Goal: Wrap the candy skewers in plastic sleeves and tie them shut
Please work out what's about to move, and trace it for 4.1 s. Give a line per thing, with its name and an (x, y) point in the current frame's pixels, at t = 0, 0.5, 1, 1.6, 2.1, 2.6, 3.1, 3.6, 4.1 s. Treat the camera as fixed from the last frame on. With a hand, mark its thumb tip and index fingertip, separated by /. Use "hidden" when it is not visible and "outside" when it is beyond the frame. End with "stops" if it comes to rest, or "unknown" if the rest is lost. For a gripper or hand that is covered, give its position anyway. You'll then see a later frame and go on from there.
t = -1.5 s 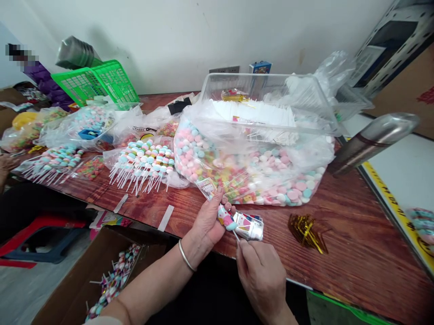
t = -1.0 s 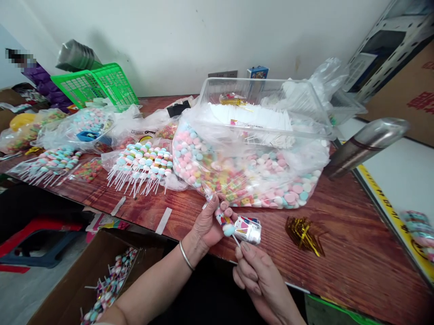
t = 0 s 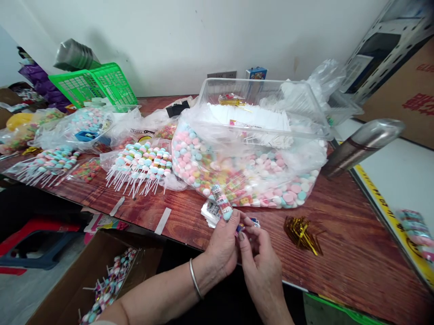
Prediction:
pastel candy skewer: (224, 206) (237, 210) (247, 219) (256, 219) (244, 208) (269, 220) (267, 218) (258, 203) (257, 206)
printed clear plastic sleeve: (224, 206) (236, 209) (246, 216) (255, 217) (244, 207) (271, 221) (269, 217) (259, 201) (260, 203)
gold twist tie: hidden hidden hidden hidden hidden (272, 225) (250, 215) (250, 220) (247, 221)
left hand: (240, 210)/(244, 219) (253, 224)/(260, 217) (261, 237)/(266, 236) (267, 244)/(270, 247) (254, 226)/(256, 232) (243, 218)/(254, 220) (244, 227)/(254, 215) (251, 215)/(252, 221) (243, 219)/(250, 226)
right hand: (241, 235)/(242, 227) (247, 234)/(240, 230) (261, 243)/(260, 265) (270, 247)/(259, 271) (299, 237)/(298, 242) (279, 241)/(274, 240) (254, 224)/(251, 237) (254, 221)/(256, 217) (249, 227)/(248, 223)

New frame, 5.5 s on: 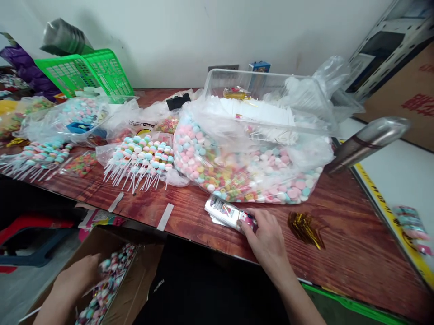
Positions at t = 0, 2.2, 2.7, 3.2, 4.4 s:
printed clear plastic sleeve: (229, 213) (219, 209) (218, 209) (220, 207) (215, 207)
right hand: (245, 217)/(246, 212) (222, 214)/(231, 199) (228, 216)/(229, 201) (232, 210)/(233, 218) (231, 211)/(228, 208)

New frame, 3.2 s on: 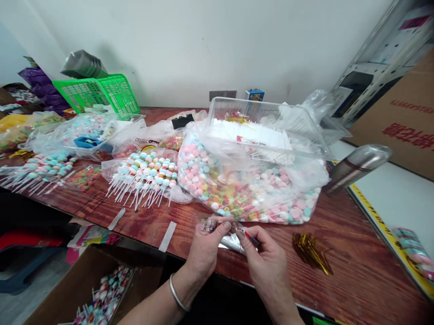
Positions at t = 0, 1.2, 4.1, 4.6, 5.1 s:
printed clear plastic sleeve: (225, 227) (220, 227) (238, 228) (240, 237) (242, 238)
left hand: (231, 224)/(230, 221) (221, 224)/(217, 224) (232, 220)/(230, 220) (238, 225)/(233, 221) (248, 214)/(243, 220)
right hand: (238, 232)/(239, 239) (238, 232)/(234, 229) unknown

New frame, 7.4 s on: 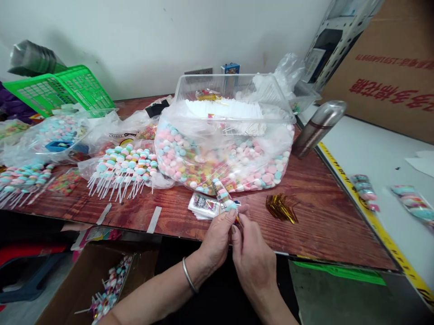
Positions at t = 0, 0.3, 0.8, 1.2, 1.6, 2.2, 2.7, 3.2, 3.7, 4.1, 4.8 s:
printed clear plastic sleeve: (224, 198) (230, 198) (240, 198) (232, 191) (239, 196) (250, 203) (243, 203) (255, 206) (260, 204) (251, 194) (247, 189)
pastel candy skewer: (224, 198) (231, 200) (241, 200) (233, 192) (238, 196) (248, 203) (242, 203) (254, 206) (258, 204) (250, 195) (245, 191)
gold twist tie: hidden hidden hidden hidden hidden (291, 217) (284, 213) (261, 217) (245, 214) (242, 209) (236, 206)
left hand: (236, 210)/(248, 207) (243, 219)/(254, 215) (255, 222)/(263, 220) (244, 206)/(246, 207) (245, 208)/(247, 209) (232, 207)/(241, 209) (227, 206)/(233, 207) (234, 209)/(241, 211) (238, 209)/(246, 207) (247, 205)/(243, 210) (235, 204)/(243, 211)
right hand: (236, 226)/(237, 215) (245, 224)/(239, 232) (257, 225)/(241, 228) (307, 226)/(302, 223) (307, 216)/(302, 221) (289, 215)/(283, 213) (281, 218)/(278, 220) (261, 216)/(260, 222) (246, 215)/(248, 221) (243, 211)/(243, 210) (240, 211)/(238, 209)

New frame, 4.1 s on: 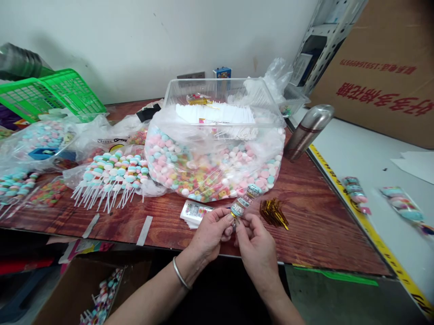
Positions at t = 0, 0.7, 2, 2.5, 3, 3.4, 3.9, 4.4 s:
pastel candy skewer: (243, 203) (237, 199) (74, 271) hidden hidden hidden hidden hidden
printed clear plastic sleeve: hidden hidden (186, 217) (186, 217) (193, 214) (183, 212) (167, 207) (176, 211)
left hand: (239, 214)/(236, 219) (228, 213)/(235, 219) (101, 268)/(97, 270) (171, 226)/(175, 231) (197, 207)/(199, 209) (171, 202)/(174, 205) (174, 213)/(183, 196) (186, 203)/(183, 211)
right hand: (236, 220)/(236, 218) (233, 220)/(231, 217) (215, 216)/(216, 216) (199, 208)/(200, 212) (200, 215)/(202, 206) (197, 219)/(207, 198) (195, 208)/(199, 210) (203, 209)/(207, 225)

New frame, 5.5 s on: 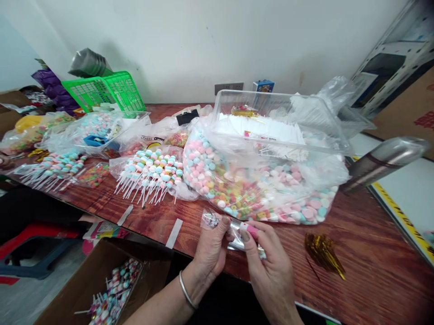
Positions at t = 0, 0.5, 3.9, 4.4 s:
printed clear plastic sleeve: (229, 227) (193, 221) (259, 230) (255, 220)
left hand: (228, 216)/(223, 222) (202, 214)/(200, 216) (254, 215)/(257, 217) (255, 216)/(263, 221)
right hand: (247, 236)/(244, 230) (217, 229)/(212, 225) unknown

